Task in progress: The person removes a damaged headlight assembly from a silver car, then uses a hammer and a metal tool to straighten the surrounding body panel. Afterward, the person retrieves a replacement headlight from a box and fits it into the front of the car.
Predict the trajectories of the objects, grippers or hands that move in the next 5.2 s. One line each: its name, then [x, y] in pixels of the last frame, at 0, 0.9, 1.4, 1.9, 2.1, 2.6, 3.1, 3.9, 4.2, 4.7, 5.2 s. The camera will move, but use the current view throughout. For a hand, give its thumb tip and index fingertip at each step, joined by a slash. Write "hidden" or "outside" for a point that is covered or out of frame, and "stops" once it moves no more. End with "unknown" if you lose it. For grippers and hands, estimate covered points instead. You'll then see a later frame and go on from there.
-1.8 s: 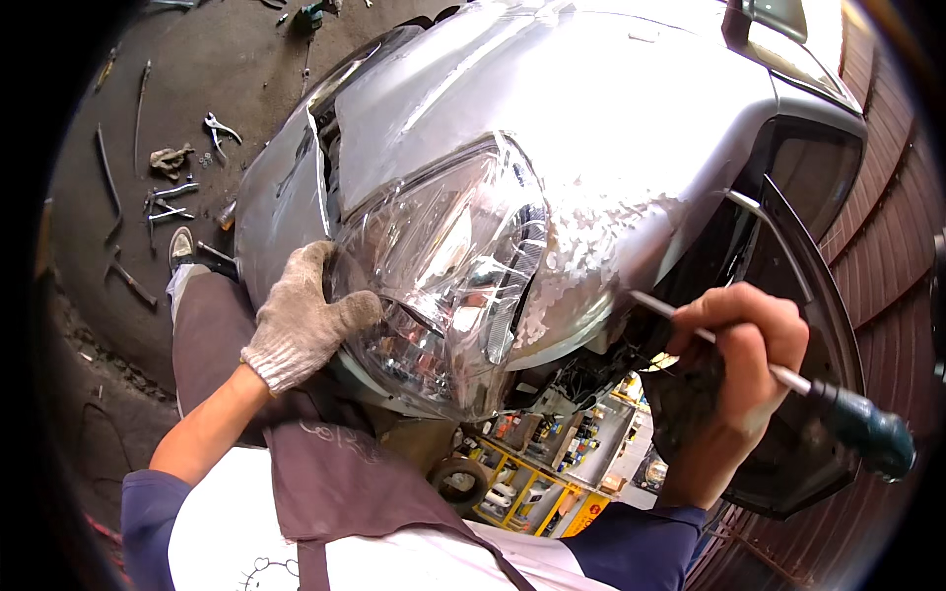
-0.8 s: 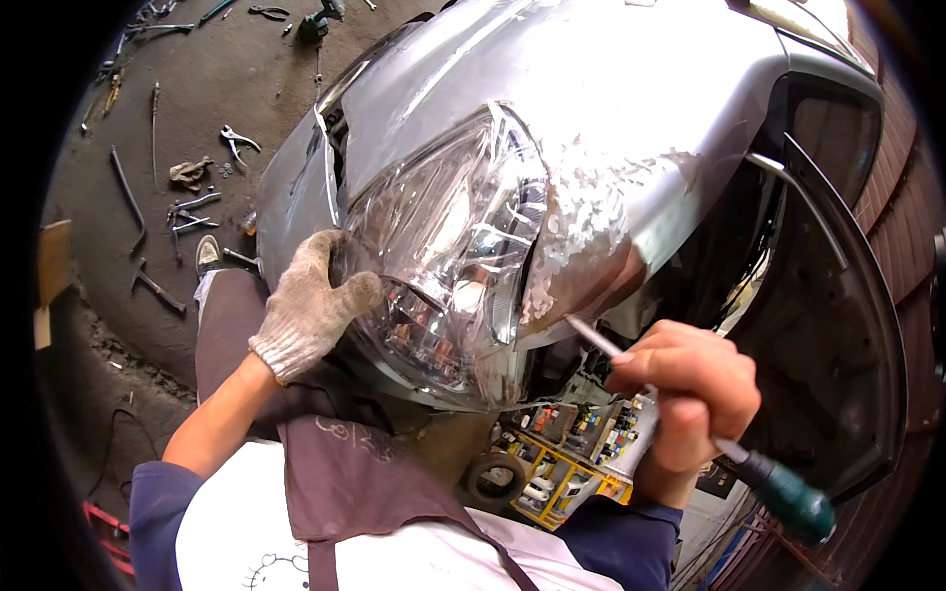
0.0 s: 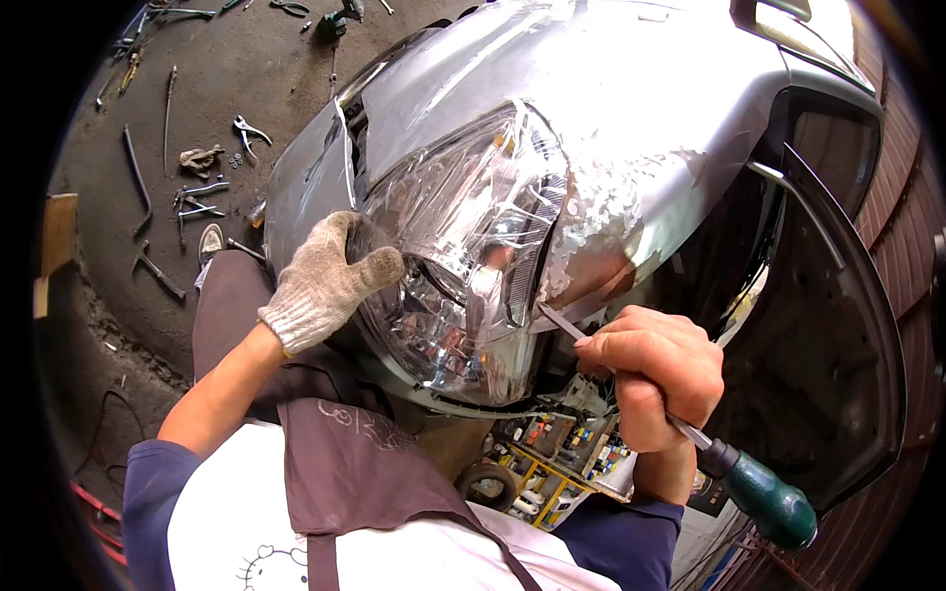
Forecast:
clear headlight assembly: [461, 259] [461, 258] [459, 257] [460, 263] [461, 260] [459, 257] [460, 254] [461, 249] [461, 253] [451, 249] [428, 243]
green-handled screwdriver: [692, 431] [709, 410] [709, 401] [722, 408] [748, 433] [695, 429] [699, 432] [702, 412] [671, 461] [685, 497] [509, 412]
right hand: [615, 375]/[600, 347] [633, 360]/[604, 339] [634, 354]/[607, 335] [656, 360]/[628, 341] [699, 389]/[679, 365] [618, 374]/[609, 344] [626, 370]/[624, 343] [672, 315]/[659, 280] [647, 375]/[632, 346] [653, 455]/[639, 439] [479, 393]/[484, 372]

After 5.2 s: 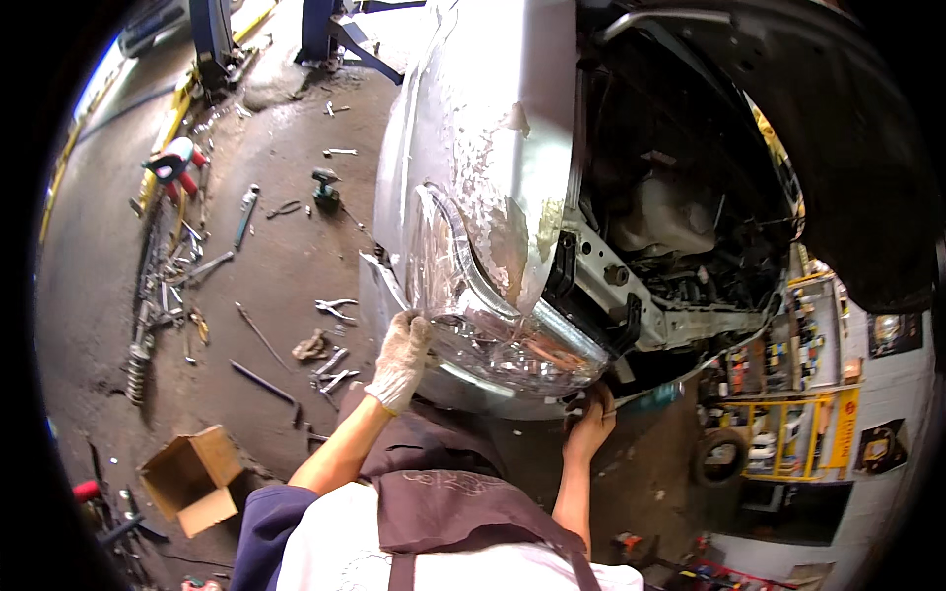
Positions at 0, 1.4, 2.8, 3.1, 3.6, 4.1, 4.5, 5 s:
clear headlight assembly: [482, 328] [495, 360] [266, 562] [217, 544] [200, 494] [216, 474] [213, 474] [203, 459]
green-handled screwdriver: [627, 400] [646, 416] [295, 487] [244, 482] [213, 458] [215, 442] [207, 442] [307, 469]
left hand: [424, 316]/[421, 316] [415, 348]/[412, 333] outside [212, 574]/[209, 573] [180, 502]/[191, 504] [198, 486]/[206, 486] [199, 486]/[204, 484] [224, 506]/[224, 504]
right hand: [594, 399]/[591, 382] [624, 404]/[620, 383] [284, 520]/[284, 519] [229, 500]/[232, 505] [203, 475]/[206, 473] [203, 455]/[204, 456] [203, 452]/[202, 451] [294, 472]/[293, 472]

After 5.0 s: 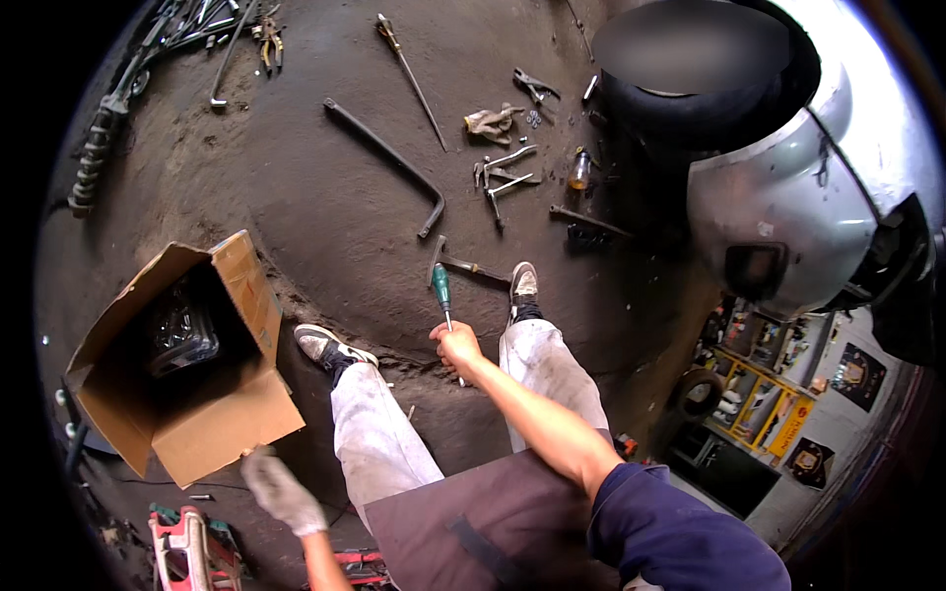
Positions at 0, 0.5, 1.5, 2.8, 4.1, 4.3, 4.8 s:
green-handled screwdriver: [448, 318] [404, 273] stops
black-handled pick hammer: [469, 269] [473, 261] [788, 359] [931, 295] [922, 312] [920, 292] [936, 283]
left hand: [259, 459]/[255, 450] [495, 258]/[495, 250] [819, 208]/[819, 190] unknown
right hand: [440, 330]/[431, 328] [497, 265]/[496, 255] [836, 406]/[823, 409] unknown

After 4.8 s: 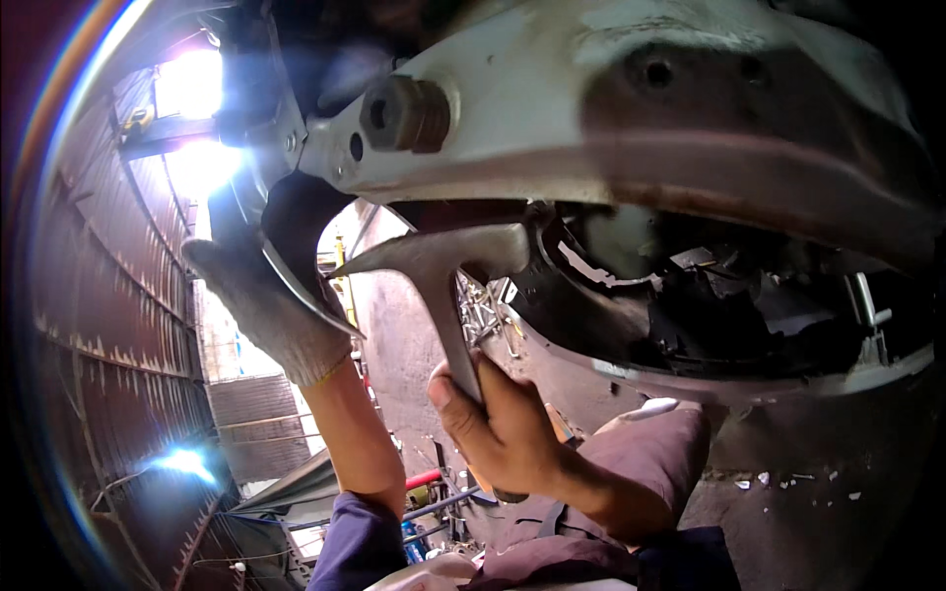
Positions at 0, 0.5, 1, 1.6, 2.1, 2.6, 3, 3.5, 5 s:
black-handled pick hammer: [466, 377] [439, 384] [453, 377] [458, 361] [462, 360] [495, 418] [587, 551] [595, 512] [684, 405]
silver locking clamp pliers: [628, 366] [628, 366] [628, 366] [628, 366] [628, 366] [628, 366] [628, 366] [628, 366] [656, 346]
left hand: [237, 242]/[232, 207] [261, 246]/[258, 217] [275, 246]/[284, 216] [316, 260]/[277, 230] [317, 260]/[276, 233] [311, 276]/[290, 251] [421, 448]/[375, 403] [591, 546]/[596, 549] [653, 343]/[660, 352]
right hand: [436, 393]/[439, 383] [414, 401]/[427, 382] [431, 389]/[452, 374] [435, 380]/[451, 369] [432, 379]/[439, 380] [471, 417]/[476, 439] [580, 517]/[590, 526] [589, 521]/[599, 523] [677, 410]/[687, 405]

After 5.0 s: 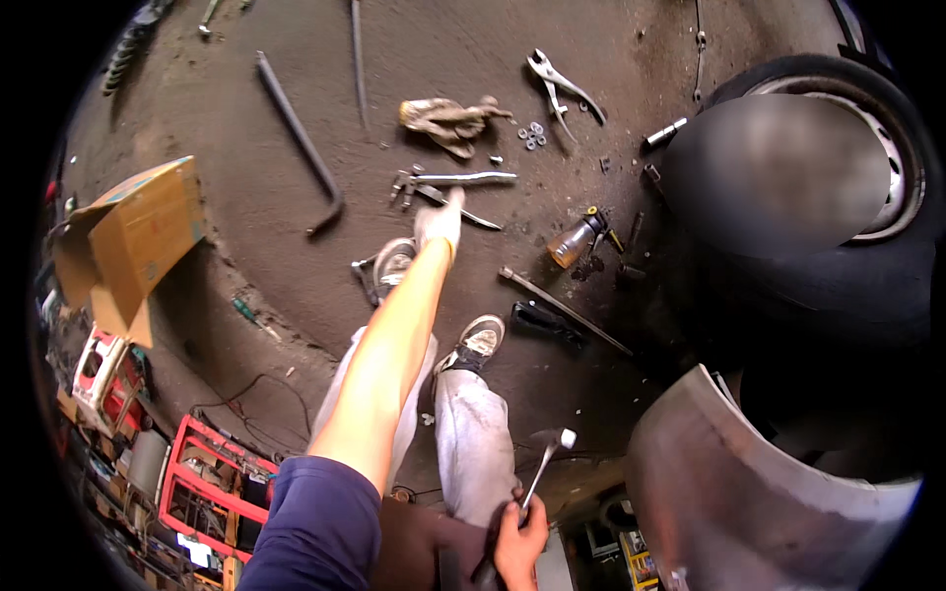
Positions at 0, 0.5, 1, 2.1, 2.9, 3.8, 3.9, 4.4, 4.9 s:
black-handled pick hammer: [526, 502] outside hidden hidden hidden hidden hidden hidden hidden
silver locking clamp pliers: [448, 192] [221, 377] hidden hidden hidden hidden hidden hidden hidden
left hand: [459, 193]/[444, 210] [269, 355]/[272, 327] unknown
right hand: [510, 506]/[523, 494] outside unknown

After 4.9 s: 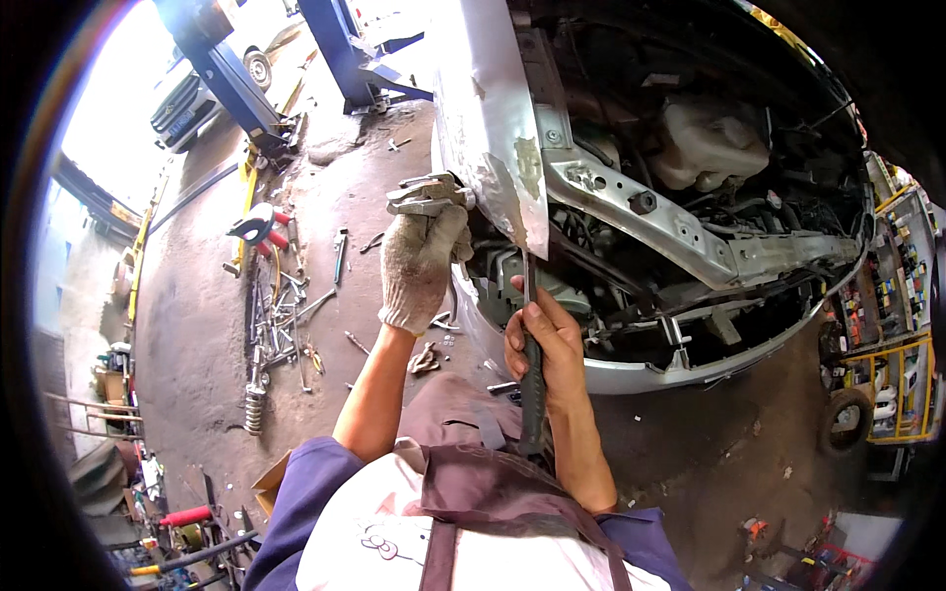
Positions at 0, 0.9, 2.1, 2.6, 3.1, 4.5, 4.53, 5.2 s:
black-handled pick hammer: [531, 340] [577, 298] [565, 354] [568, 353] [559, 355] [559, 348] [557, 344] [565, 340]
silver locking clamp pliers: [436, 216] [491, 210] [445, 265] [444, 250] [445, 243] [457, 222] [455, 214] [431, 236]
left hand: [454, 208]/[458, 204] [508, 182]/[497, 169] [473, 232]/[476, 235] [485, 232]/[485, 230] [483, 227]/[483, 218] [496, 195]/[492, 194] [497, 191]/[493, 190] [484, 204]/[460, 188]
right hand: [534, 306]/[515, 282] [573, 295]/[576, 261] [572, 322]/[559, 289] [588, 309]/[577, 289] [568, 318]/[554, 294] [570, 309]/[552, 289] stops

